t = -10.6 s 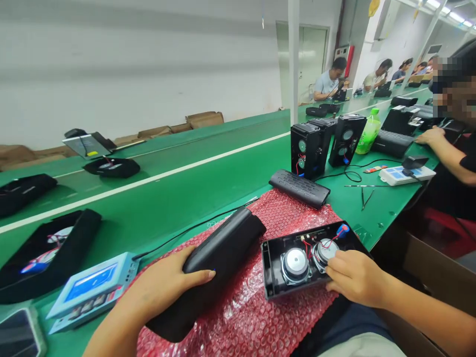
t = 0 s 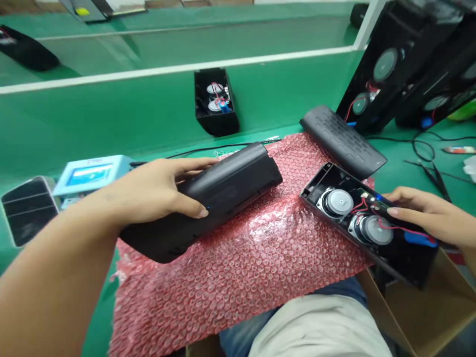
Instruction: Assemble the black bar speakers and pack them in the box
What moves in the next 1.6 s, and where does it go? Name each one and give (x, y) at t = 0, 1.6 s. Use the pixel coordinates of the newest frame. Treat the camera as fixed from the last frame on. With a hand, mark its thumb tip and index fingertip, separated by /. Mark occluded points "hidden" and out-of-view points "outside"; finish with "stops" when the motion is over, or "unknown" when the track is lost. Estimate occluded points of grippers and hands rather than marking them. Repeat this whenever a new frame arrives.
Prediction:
black bar speaker housing: (205, 201) (194, 210)
black speaker grille cover: (343, 141) outside
right hand: (386, 207)/(383, 205) outside

